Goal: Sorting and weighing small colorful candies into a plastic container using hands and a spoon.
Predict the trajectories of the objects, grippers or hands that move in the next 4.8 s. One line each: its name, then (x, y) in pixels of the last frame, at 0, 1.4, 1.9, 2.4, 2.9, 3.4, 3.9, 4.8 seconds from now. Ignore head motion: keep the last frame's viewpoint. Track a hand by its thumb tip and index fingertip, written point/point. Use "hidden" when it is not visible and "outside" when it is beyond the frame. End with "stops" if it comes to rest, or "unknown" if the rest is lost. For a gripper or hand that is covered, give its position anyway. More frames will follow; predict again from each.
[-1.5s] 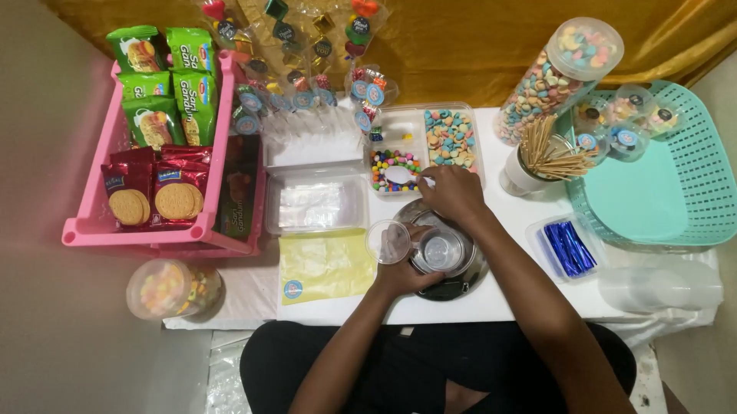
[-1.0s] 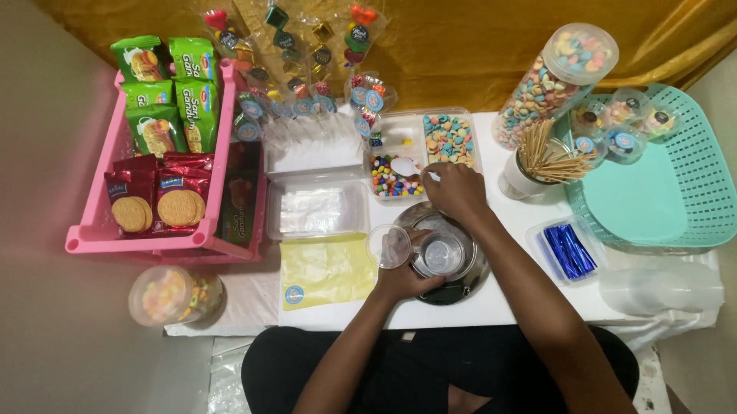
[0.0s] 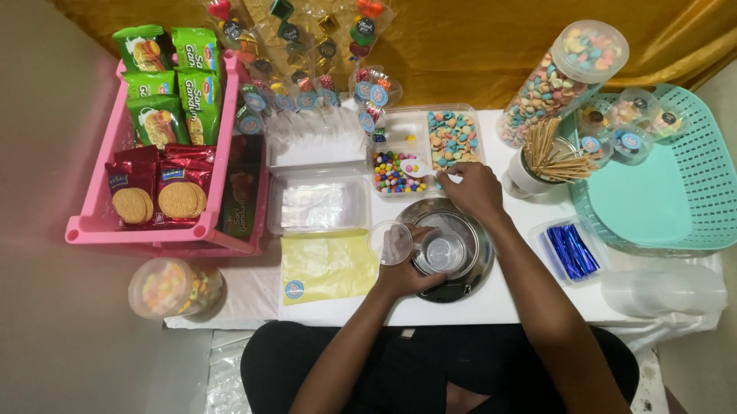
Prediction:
white plastic spoon: (426, 171) (461, 255) (462, 252) (463, 254) (463, 257) (463, 257) (463, 257) (467, 246)
pink and yellow candy pair: (411, 168) (432, 262) stops
right hand: (438, 173)/(446, 174) (472, 258)/(478, 257) (474, 253)/(482, 253) (479, 259)/(486, 256) (474, 259)/(481, 257) (475, 259)/(483, 257) (476, 260)/(483, 258) (479, 249)/(488, 249)

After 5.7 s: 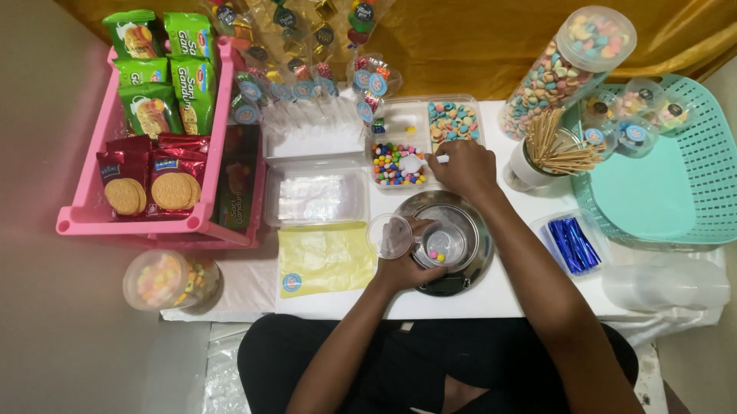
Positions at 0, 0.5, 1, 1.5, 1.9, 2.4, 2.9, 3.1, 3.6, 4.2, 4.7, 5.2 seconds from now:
white plastic spoon: (421, 162) (432, 162) (431, 164) (426, 167) (433, 171) (470, 222) (467, 238) (469, 237) (449, 172) (502, 223) stops
right hand: (434, 157)/(440, 158) (443, 160)/(447, 159) (440, 158)/(447, 156) (436, 163)/(440, 163) (444, 164)/(450, 167) (481, 217)/(485, 219) (473, 231)/(488, 235) (481, 233)/(492, 235) (462, 183)/(462, 178) (513, 234)/(521, 241) (439, 210)/(441, 204) (368, 183)/(368, 172)

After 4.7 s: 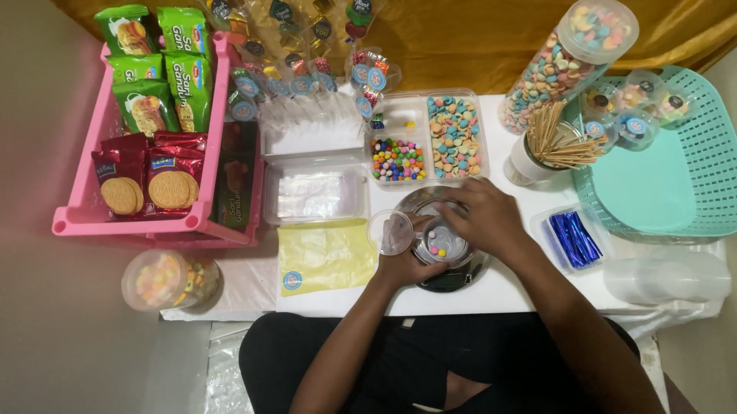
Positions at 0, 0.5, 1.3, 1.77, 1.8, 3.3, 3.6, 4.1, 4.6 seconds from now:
white plastic spoon: (503, 216) (503, 214) (503, 214) (503, 214) (503, 214) (504, 219) (482, 236) (459, 244) (475, 235)
right hand: (440, 206)/(442, 201) (368, 180)/(368, 170) (370, 176)/(370, 177) (369, 187)/(375, 185) (369, 190)/(375, 186) (504, 231)/(514, 231) (491, 244)/(494, 239) (466, 253)/(471, 249) (480, 244)/(484, 236)

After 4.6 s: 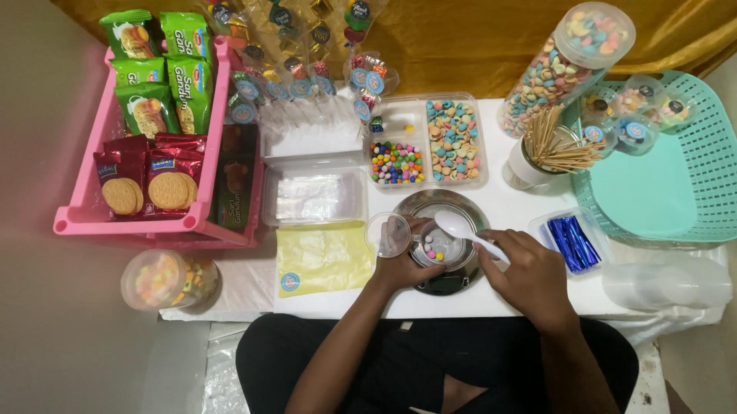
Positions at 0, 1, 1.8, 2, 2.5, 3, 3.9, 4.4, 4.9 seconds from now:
white plastic spoon: (471, 236) (410, 158) (421, 160) (425, 161) (464, 209) (468, 237) (451, 245) (450, 240) (463, 236)
green and yellow candy pair: hidden hidden hidden (406, 161) (444, 210) (434, 248) hidden hidden hidden
right hand: (477, 245)/(481, 237) (417, 161)/(422, 159) (424, 161)/(425, 158) (428, 162)/(429, 159) (469, 213)/(470, 202) (477, 242)/(478, 235) (476, 254)/(478, 258) (471, 246)/(473, 246) (480, 244)/(482, 233)

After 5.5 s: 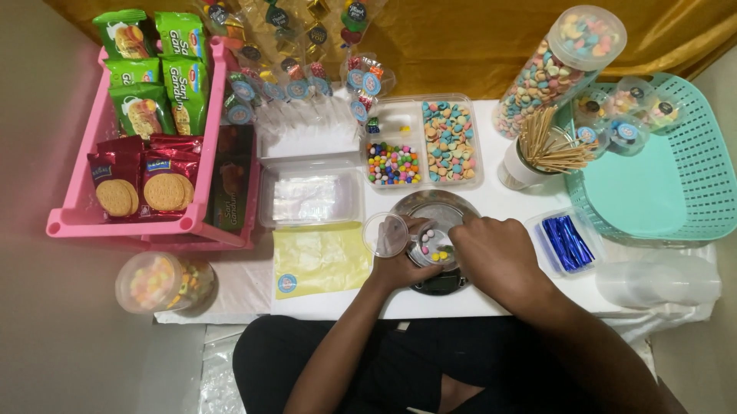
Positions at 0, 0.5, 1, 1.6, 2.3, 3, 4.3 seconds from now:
white plastic spoon: (444, 241) (437, 242) (445, 239) (456, 231) (454, 237) (452, 238) (427, 166)
right hand: (472, 247)/(470, 249) (454, 244)/(454, 241) (470, 246)/(468, 247) (464, 238)/(473, 229) (455, 242)/(452, 237) (456, 245)/(453, 236) (438, 167)/(439, 167)

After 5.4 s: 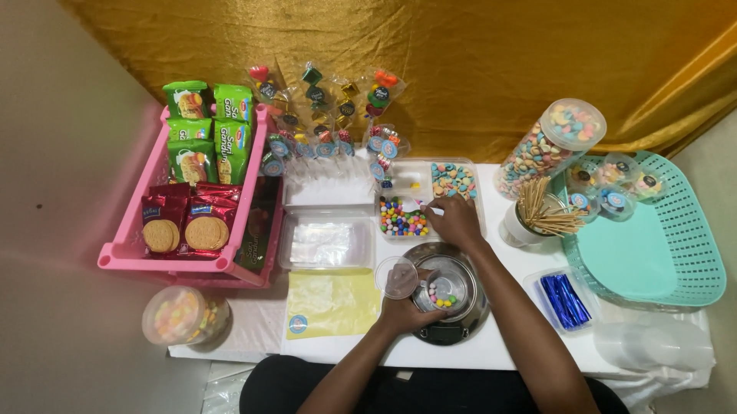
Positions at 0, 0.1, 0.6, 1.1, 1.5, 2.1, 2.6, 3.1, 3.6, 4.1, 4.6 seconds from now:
white plastic spoon: (423, 207) (423, 207) (444, 224) (438, 224) (431, 226) (431, 226) (435, 224) (458, 257) (468, 295) (465, 293) (447, 290)
pink and yellow candy pair: hidden hidden hidden hidden hidden hidden hidden (435, 256) (442, 291) (443, 280) (443, 279)
right hand: (425, 209)/(428, 209) (426, 208)/(430, 210) (450, 227)/(454, 227) (444, 224)/(448, 222) (436, 227)/(444, 224) (434, 228)/(443, 226) (439, 225)/(446, 222) (466, 260)/(471, 254) (472, 294)/(479, 296) (474, 292)/(483, 297) (463, 303)/(464, 301)

